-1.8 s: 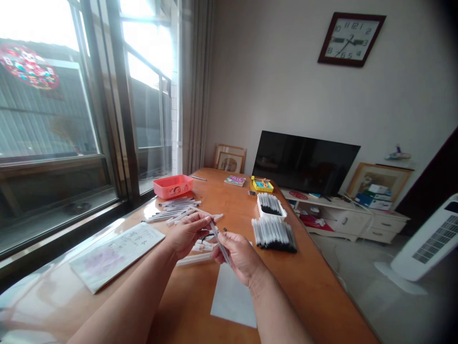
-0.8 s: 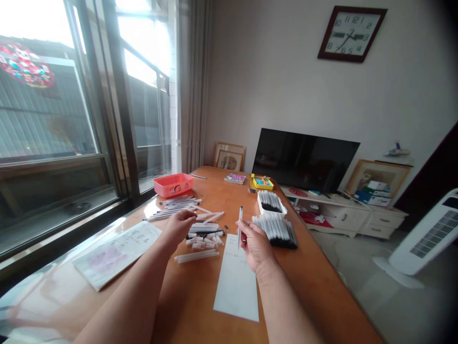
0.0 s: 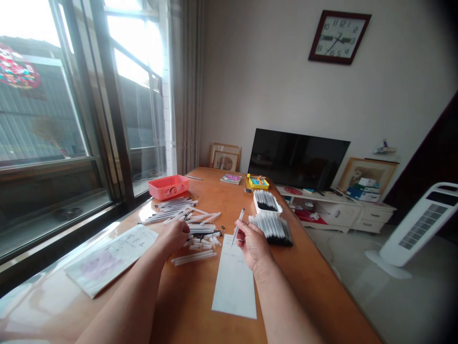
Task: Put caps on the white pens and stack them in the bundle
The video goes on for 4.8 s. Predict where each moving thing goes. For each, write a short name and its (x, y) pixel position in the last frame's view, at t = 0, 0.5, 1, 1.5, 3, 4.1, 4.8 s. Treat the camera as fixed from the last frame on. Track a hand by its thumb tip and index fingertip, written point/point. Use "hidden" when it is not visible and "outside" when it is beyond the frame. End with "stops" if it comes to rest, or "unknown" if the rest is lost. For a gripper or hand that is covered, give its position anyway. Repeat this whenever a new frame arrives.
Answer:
left hand: (184, 238)/(188, 235) (189, 235)/(194, 233) (185, 238)/(190, 236) (187, 237)/(189, 238) (203, 227)/(203, 229) (218, 225)/(214, 229) (216, 224)/(214, 227)

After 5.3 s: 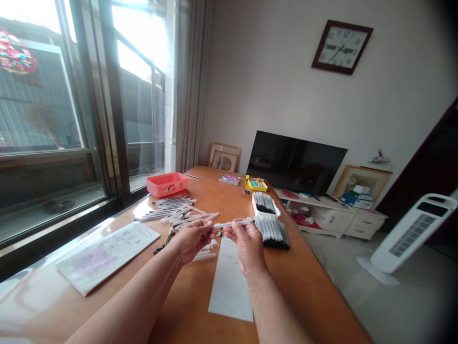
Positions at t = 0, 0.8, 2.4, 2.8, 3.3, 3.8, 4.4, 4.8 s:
white pen: (234, 224) (233, 224) (263, 220) hidden hidden hidden hidden hidden
left hand: (215, 223)/(212, 227) (214, 224)/(212, 225) (203, 214)/(200, 216) (202, 213)/(199, 216) (199, 212)/(197, 215) (190, 225)/(191, 224) (190, 232)/(191, 232) (202, 233)/(204, 235)
right hand: (235, 220)/(235, 221) (232, 220)/(233, 221) (265, 225)/(265, 225) (262, 234)/(261, 236) (264, 230)/(264, 233) (246, 229)/(245, 231) (243, 228)/(242, 231) (229, 233)/(227, 225)

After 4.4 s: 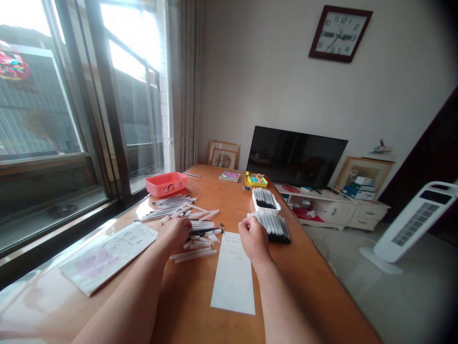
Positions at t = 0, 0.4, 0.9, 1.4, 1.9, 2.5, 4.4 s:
white pen: hidden (214, 228) (224, 220) (225, 220) (224, 220) (215, 225) (223, 214)
thin ink refill: hidden hidden hidden hidden (199, 206) (184, 201) hidden
left hand: (191, 230)/(191, 231) (202, 230)/(204, 232) (188, 226)/(189, 223) (186, 234)/(188, 231) (193, 217)/(193, 212) (192, 209)/(191, 210) (192, 234)/(196, 234)
right hand: (243, 224)/(242, 227) (229, 229)/(227, 222) (235, 222)/(234, 226) (237, 222)/(236, 226) (235, 223)/(235, 224) (226, 228)/(228, 228) (225, 227)/(224, 227)

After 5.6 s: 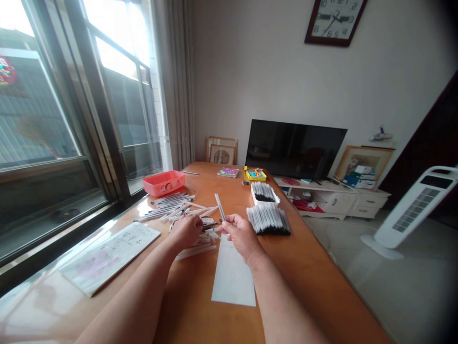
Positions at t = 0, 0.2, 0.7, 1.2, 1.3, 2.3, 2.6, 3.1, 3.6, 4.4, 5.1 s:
white pen: (220, 209) (218, 211) (209, 223) (208, 222) (208, 222) (208, 217) stops
left hand: (199, 228)/(202, 229) (202, 218)/(202, 217) (193, 207)/(193, 202) (196, 207)/(195, 204) (196, 207)/(196, 204) (194, 204)/(195, 200) (193, 202)/(193, 207) (195, 203)/(193, 210) (192, 202)/(196, 201) stops
right hand: (223, 221)/(223, 222) (221, 224)/(220, 224) (214, 233)/(211, 233) (214, 234)/(211, 233) (214, 234)/(211, 233) (216, 223)/(213, 229) (215, 224)/(210, 231) (214, 224)/(214, 229) (217, 220)/(214, 233) (218, 221)/(218, 229) (216, 222)/(214, 235)

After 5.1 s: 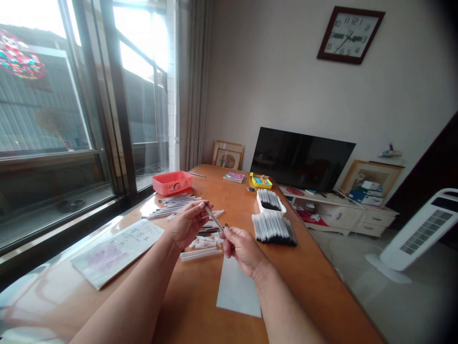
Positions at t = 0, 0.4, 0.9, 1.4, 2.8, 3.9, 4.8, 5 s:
white pen: (216, 221) (217, 220) (215, 226) (234, 220) (238, 219) (244, 219) stops
small black pen end piece: (206, 205) (206, 207) (208, 209) (231, 201) (236, 200) (254, 204) hidden hidden
left hand: (205, 205)/(206, 203) (206, 205)/(206, 203) (208, 207)/(208, 206) (223, 233)/(222, 230) (208, 238)/(216, 236) (223, 227)/(224, 225) (222, 221)/(221, 219) (220, 220)/(219, 219)
right hand: (226, 226)/(223, 239) (225, 226)/(223, 235) (219, 232)/(214, 238) (233, 222)/(232, 228) (237, 220)/(235, 226) (239, 219)/(240, 223) (239, 218)/(242, 219) (240, 217)/(243, 218)

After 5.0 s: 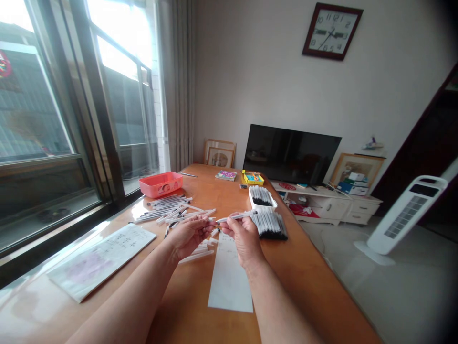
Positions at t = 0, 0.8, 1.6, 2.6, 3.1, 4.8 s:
white pen: (236, 217) (234, 218) (233, 219) (229, 212) (263, 216) hidden
translucent pen cap: (213, 222) (216, 223) (217, 222) (211, 212) hidden hidden
left hand: (210, 220)/(208, 219) (215, 223)/(214, 226) (213, 222)/(212, 222) (205, 215)/(205, 214) (203, 215)/(202, 216) (202, 214)/(201, 216)
right hand: (228, 215)/(232, 216) (226, 217)/(228, 218) (223, 218)/(225, 219) (250, 210)/(251, 212) (266, 220)/(266, 218) (256, 228)/(256, 229)

